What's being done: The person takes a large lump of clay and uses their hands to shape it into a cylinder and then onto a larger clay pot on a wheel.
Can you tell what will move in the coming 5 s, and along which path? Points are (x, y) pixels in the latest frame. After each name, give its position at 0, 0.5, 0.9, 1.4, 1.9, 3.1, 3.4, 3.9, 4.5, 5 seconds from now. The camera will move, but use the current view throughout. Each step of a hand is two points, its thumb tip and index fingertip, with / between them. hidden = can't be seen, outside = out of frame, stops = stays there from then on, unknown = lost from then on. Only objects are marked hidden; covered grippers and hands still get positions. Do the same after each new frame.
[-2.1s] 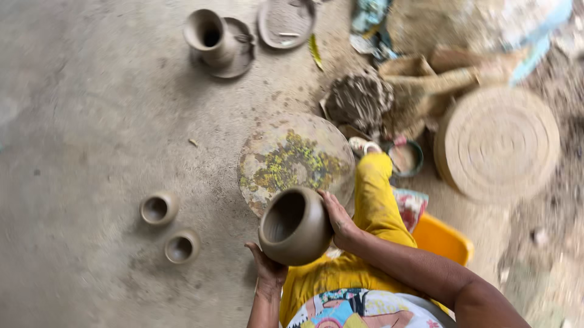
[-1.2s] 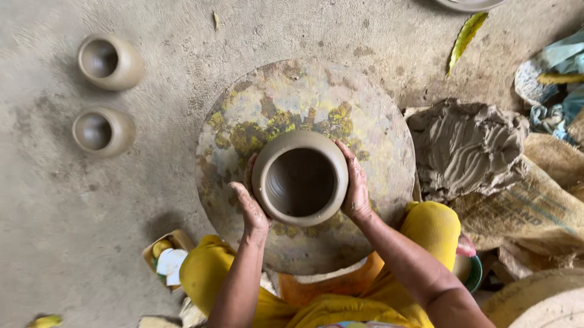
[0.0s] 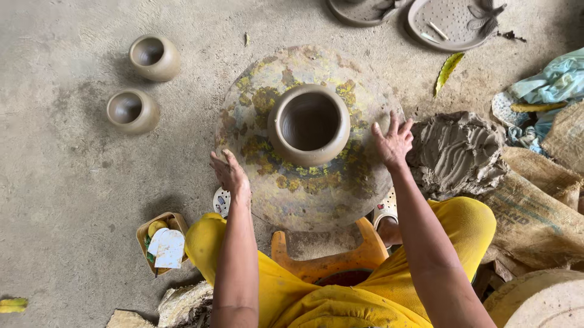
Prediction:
left hand: (226, 152)/(209, 153) (226, 153)/(220, 150) (257, 155)/(250, 131) (260, 147)/(260, 125) (272, 173)/(244, 162) (210, 182)/(215, 185) (217, 173)/(212, 175) (249, 141)/(238, 119) (271, 146)/(258, 133) (237, 167)/(199, 170)
right hand: (373, 124)/(394, 110) (369, 130)/(392, 119) (362, 107)/(351, 92) (346, 120)/(345, 106) (387, 107)/(391, 93) (410, 107)/(399, 98) (402, 108)/(391, 100) (353, 113)/(346, 104) (346, 109)/(344, 100) (335, 133)/(341, 109)

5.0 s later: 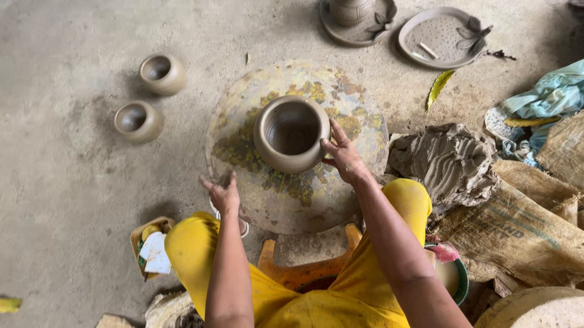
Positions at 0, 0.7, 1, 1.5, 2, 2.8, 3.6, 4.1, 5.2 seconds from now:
large round clay pot: (292, 134) (294, 132) (294, 132) (294, 132) (295, 130) (295, 141) (280, 136) stops
left hand: (234, 175)/(197, 178) (260, 202)/(221, 207) (227, 182)/(205, 188) (265, 175)/(242, 159) (255, 128)/(254, 113) (265, 129)/(264, 115) (307, 141)/(293, 113) (306, 141)/(284, 119) (305, 138)/(288, 116)
right hand: (326, 139)/(331, 118) (385, 112)/(383, 108) (396, 116)/(387, 113) (350, 120)/(343, 115) (334, 119)/(329, 106) (305, 117)/(306, 102) (450, 179)/(478, 164) (439, 164)/(457, 146) (472, 171)/(467, 179)

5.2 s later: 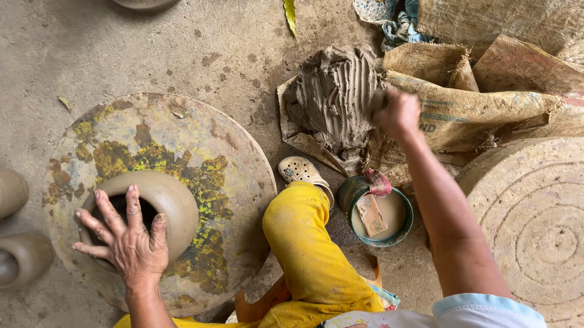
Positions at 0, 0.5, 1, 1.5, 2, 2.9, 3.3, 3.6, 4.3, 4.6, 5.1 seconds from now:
hand-sized lump of clay: hidden hidden (358, 83) (365, 105) (323, 184) (249, 171) (217, 203) (217, 218) (215, 298) (226, 293) (207, 324)
left hand: (165, 216)/(136, 188) (165, 208)/(132, 182) (160, 209)/(127, 187) (166, 210)/(134, 180) (350, 233)/(304, 155) (192, 171)/(236, 131) (150, 206)/(196, 163) (152, 219)/(198, 178) (157, 317)/(191, 272) (174, 311)/(203, 278) outside/(197, 291)
right hand: (380, 96)/(380, 107) (325, 107)/(346, 78) (367, 112)/(381, 89) (372, 143)/(386, 131) (332, 196)/(326, 150) (308, 190)/(308, 172) (347, 106)/(361, 56) (340, 96)/(351, 79) (373, 137)/(376, 111) (367, 161)/(365, 145) (244, 324)/(212, 297)

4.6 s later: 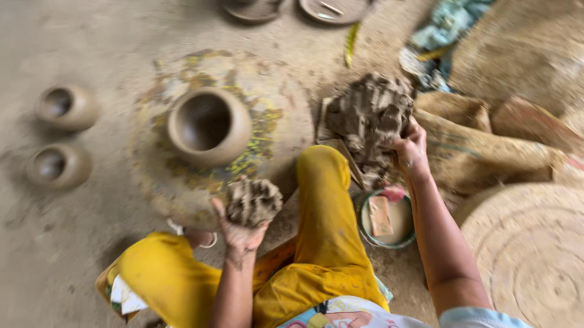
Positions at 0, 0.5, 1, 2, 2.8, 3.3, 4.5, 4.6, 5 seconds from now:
hand-sized lump of clay: (253, 201) (234, 214) (262, 227) (243, 219) (223, 225) (256, 221) (260, 213) (258, 231) (261, 226)
left hand: (209, 200)/(243, 179) (199, 216)/(234, 188) (230, 250)/(248, 200) (232, 209)/(242, 203) (184, 236)/(228, 199) (253, 258)/(243, 194) (222, 205)/(255, 187) (221, 219)/(264, 198) (195, 267)/(246, 203)
right hand: (388, 137)/(389, 125) (260, 230)/(249, 188) (274, 265)/(265, 195) (272, 247)/(268, 233) (277, 224)/(264, 198) (267, 249)/(264, 209) (262, 232)/(265, 215) (262, 222)/(264, 209) (277, 249)/(267, 205)

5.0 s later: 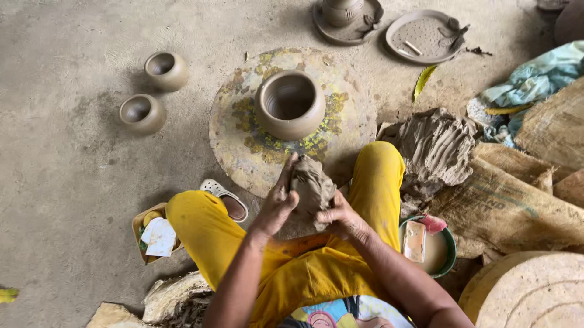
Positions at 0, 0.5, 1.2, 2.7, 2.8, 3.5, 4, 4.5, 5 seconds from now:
hand-sized lump of clay: (311, 189) (303, 196) (335, 193) (305, 178) (301, 186) (294, 181) (309, 188) (304, 185) (329, 202)
left hand: (258, 196)/(306, 162) (305, 196)/(301, 157) (250, 179)/(270, 168) (298, 186)/(264, 160) (311, 193)/(285, 165) (278, 180)/(302, 171) (302, 191)/(270, 135) (297, 185)/(276, 147) (241, 177)/(268, 162)
right hand: (317, 216)/(314, 180) (293, 209)/(294, 189) (347, 213)/(363, 169) (308, 182)/(306, 175) (299, 194)/(297, 188) (293, 199)/(299, 169) (321, 213)/(307, 185) (303, 180)/(300, 177) (322, 217)/(332, 196)

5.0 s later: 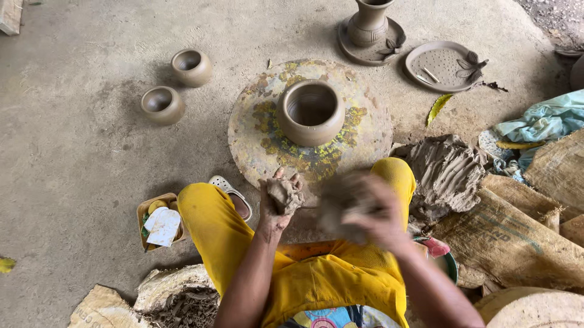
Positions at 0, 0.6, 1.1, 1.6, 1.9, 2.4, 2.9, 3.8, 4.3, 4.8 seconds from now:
hand-sized lump of clay: (347, 206) (298, 195) (323, 195) (308, 193) (376, 184) (303, 183) (316, 204) (448, 168) (302, 196) (318, 208)
left hand: (260, 174)/(286, 162) (260, 180)/(288, 158) (317, 190)/(315, 147) (322, 194)/(304, 168) (259, 176)/(282, 164) (265, 171)/(292, 149) (313, 210)/(318, 154) (261, 175)/(290, 166) (280, 173)/(284, 162) (316, 203)/(311, 140)
right hand: (338, 219)/(350, 201) (357, 185)/(348, 157) (310, 218)/(313, 184) (310, 197)/(309, 195) (362, 202)/(375, 189) (337, 186)/(338, 154) (318, 225)/(312, 191) (389, 192)/(403, 186) (362, 180)/(356, 152) (318, 234)/(313, 194)

